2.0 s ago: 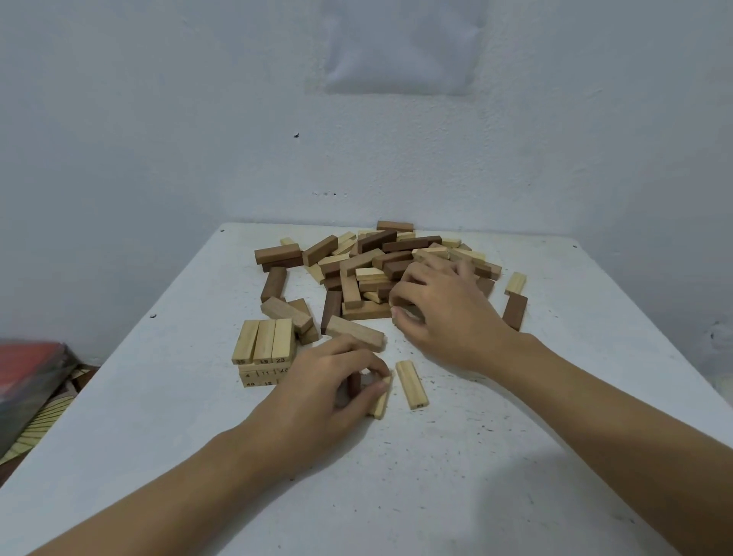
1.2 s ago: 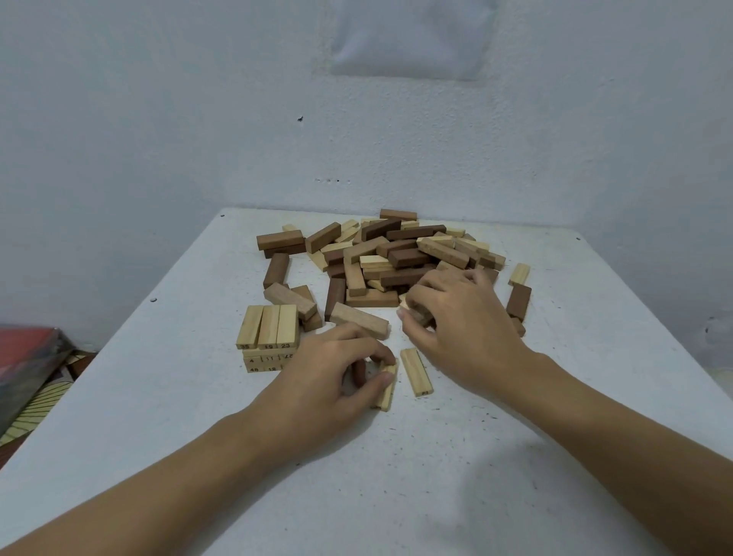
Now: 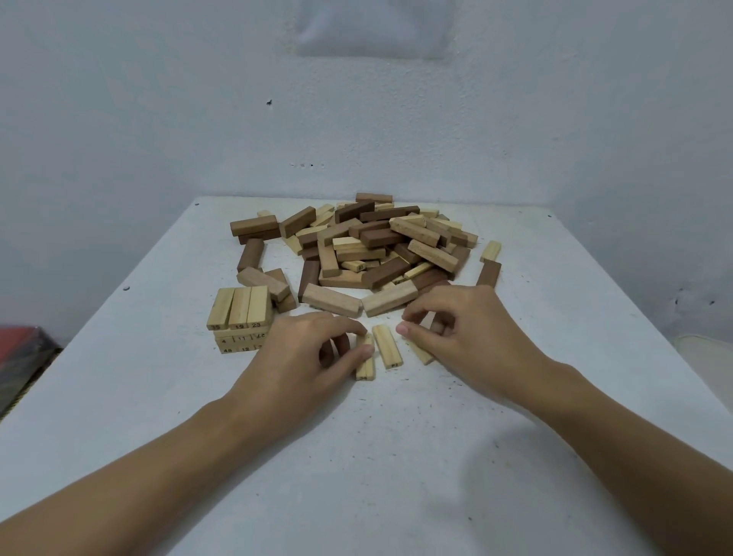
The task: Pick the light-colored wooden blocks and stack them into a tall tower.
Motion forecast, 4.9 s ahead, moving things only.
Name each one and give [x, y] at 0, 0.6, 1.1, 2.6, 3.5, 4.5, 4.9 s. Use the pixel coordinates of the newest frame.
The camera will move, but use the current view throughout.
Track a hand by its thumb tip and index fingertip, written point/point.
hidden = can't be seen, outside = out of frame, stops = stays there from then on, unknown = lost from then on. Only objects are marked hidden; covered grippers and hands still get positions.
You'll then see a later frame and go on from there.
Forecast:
light wooden block: [365, 358] [360, 353] [365, 340] [379, 340] [246, 280] [238, 287] [239, 288]
light wooden block: [387, 346] [391, 347] [374, 348] [374, 354] [240, 292] [240, 300] [242, 299]
light wooden block: [419, 349] [408, 346] [387, 356] [377, 367] [239, 304] [238, 313] [241, 313]
left hand: [372, 344]/[369, 336] [382, 352]/[376, 338] [384, 374]/[377, 338] [383, 380]/[376, 350] [238, 321]/[240, 291] [216, 335]/[219, 280] [218, 331]/[234, 285]
right hand: [400, 323]/[400, 319] [418, 345]/[393, 330] [388, 362]/[389, 322] [394, 372]/[381, 327] [252, 312]/[255, 285] [251, 319]/[269, 269] [254, 317]/[268, 275]

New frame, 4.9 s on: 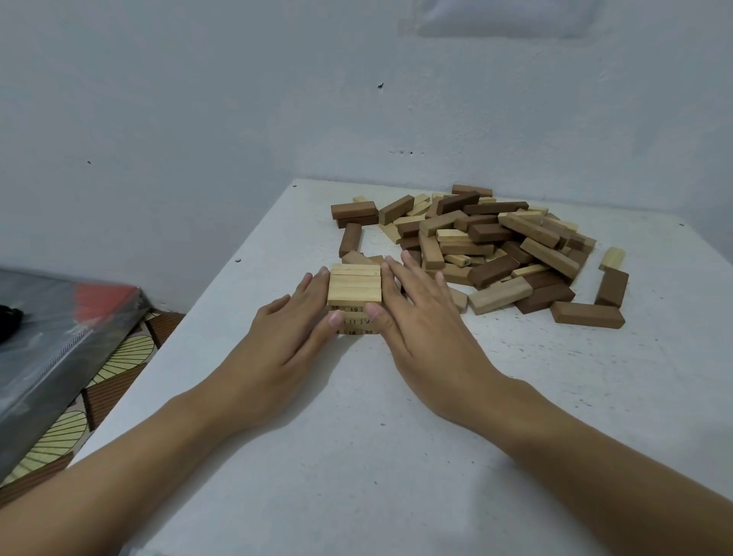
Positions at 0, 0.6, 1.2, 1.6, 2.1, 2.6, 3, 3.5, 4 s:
left hand: [335, 312]/[346, 267] [332, 310]/[350, 267] [342, 338]/[336, 285] [337, 327]/[342, 283] [332, 319]/[345, 282] [333, 319]/[351, 283] [332, 314]/[343, 269] [330, 310]/[352, 270] [339, 341]/[342, 284]
right hand: [375, 302]/[378, 261] [373, 304]/[377, 262] [405, 326]/[402, 326] [372, 325]/[377, 289] [373, 324]/[372, 286] [376, 322]/[374, 285] [370, 312]/[378, 261] [370, 310]/[376, 260] [385, 328]/[378, 311]

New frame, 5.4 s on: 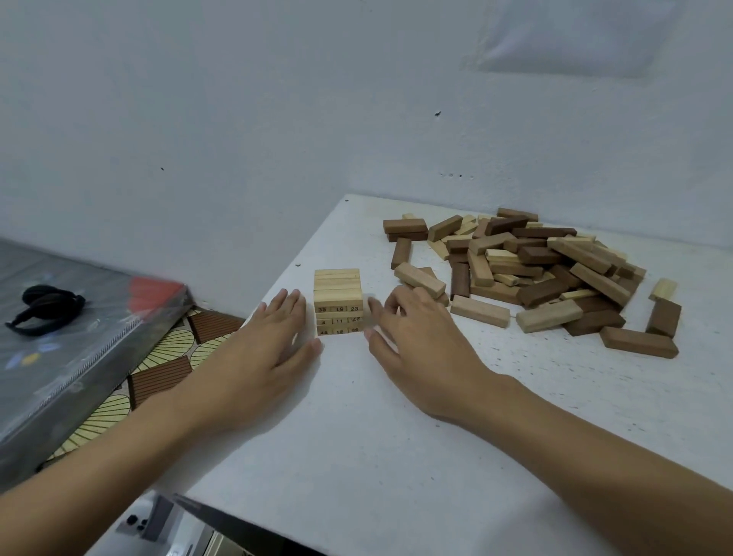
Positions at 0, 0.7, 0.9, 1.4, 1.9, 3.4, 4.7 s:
left hand: [323, 336]/[310, 291] [317, 318]/[332, 286] [317, 318]/[326, 284] [322, 320]/[325, 284] [323, 302]/[321, 266] [317, 305]/[329, 274] [331, 274]/[345, 252]
right hand: [370, 325]/[366, 301] [355, 305]/[362, 269] [359, 302]/[363, 267] [360, 299]/[362, 265] [360, 296]/[363, 264] [362, 297]/[362, 266] [407, 268]/[394, 253]

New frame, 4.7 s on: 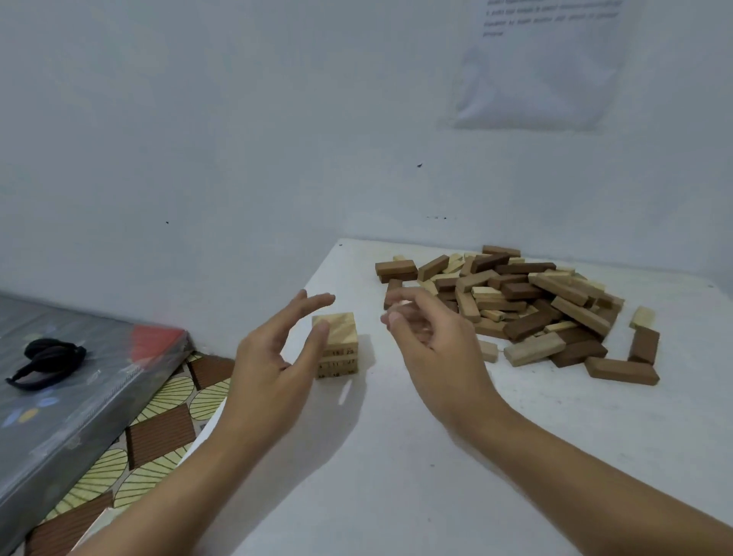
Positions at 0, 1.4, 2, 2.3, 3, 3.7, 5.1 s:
light wooden block: hidden hidden [538, 372] [532, 419] [548, 419] [556, 415] [544, 419]
light wooden block: hidden [566, 270] [605, 378] [579, 422] [579, 420] [579, 420] [565, 423]
light wooden block: [643, 318] [643, 318] [643, 318] [643, 318] [644, 318] [613, 308] [574, 422]
left hand: [325, 321]/[337, 300] [491, 286]/[491, 283] [525, 351]/[532, 363] [524, 395]/[536, 396] [532, 401]/[549, 403] [562, 415]/[553, 401] [574, 451]/[550, 405]
right hand: [394, 312]/[383, 299] [580, 269]/[563, 265] [603, 354]/[588, 368] [563, 392]/[546, 394] [669, 304]/[636, 302] [616, 308]/[599, 299] [574, 452]/[547, 399]

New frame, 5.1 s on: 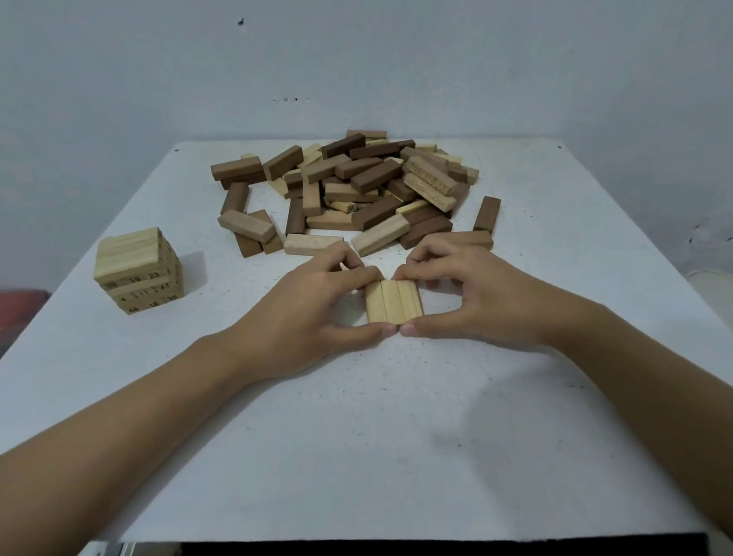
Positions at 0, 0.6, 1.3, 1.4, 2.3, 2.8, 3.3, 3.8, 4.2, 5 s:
light wooden block: [376, 303] [151, 243] [98, 249] [98, 250] [106, 252] [108, 253] [105, 251] [105, 251] [105, 251] [96, 250]
light wooden block: [393, 302] [175, 239] [118, 243] [118, 244] [126, 247] [127, 248] [127, 247] [125, 247] [125, 246] [119, 244]
light wooden block: [411, 299] [191, 234] [131, 236] [131, 237] [144, 241] stops
left hand: [393, 327]/[387, 288] [167, 278]/[172, 216] [105, 268]/[125, 232] [104, 273]/[124, 228] [92, 281]/[112, 236] [101, 283]/[128, 245] [98, 280]/[123, 242] [98, 283]/[115, 236] [95, 282]/[108, 234] [79, 241]/[93, 184]
right hand: [399, 327]/[384, 282] [184, 270]/[187, 216] [131, 264]/[130, 226] [126, 264]/[126, 214] [151, 260]/[166, 221] [154, 259]/[160, 223] [154, 259]/[159, 223] [139, 259]/[160, 216] [140, 258]/[156, 220] [169, 218]/[164, 208]

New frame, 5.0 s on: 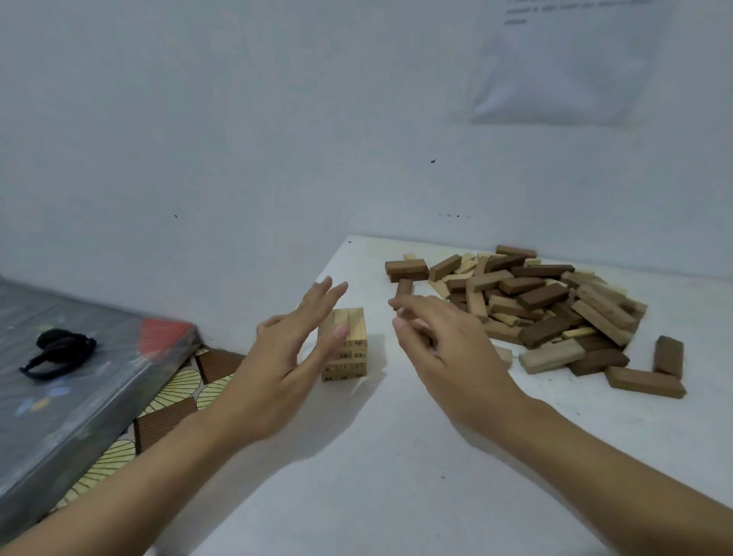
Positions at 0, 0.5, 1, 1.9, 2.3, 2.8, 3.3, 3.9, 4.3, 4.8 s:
light wooden block: hidden hidden hidden hidden [446, 267] [453, 241] [524, 373] [543, 416] [537, 416] [535, 414]
light wooden block: hidden hidden [468, 253] [468, 253] [466, 252] [478, 235] [586, 363] [571, 420] stops
left hand: [341, 326]/[348, 282] [445, 259]/[452, 255] [449, 267]/[461, 256] [455, 260]/[438, 258] [449, 261]/[437, 259] [457, 239]/[455, 233] [533, 375]/[533, 365] [580, 424]/[542, 399] [542, 391]/[545, 399] [535, 398]/[543, 398]
right hand: [399, 317]/[384, 304] [499, 263]/[485, 262] [485, 277]/[480, 284] [473, 252]/[458, 247] [459, 263]/[453, 253] [478, 238]/[464, 226] [582, 357]/[546, 341] [560, 418]/[553, 403] [616, 344]/[605, 341] [617, 279]/[606, 283]

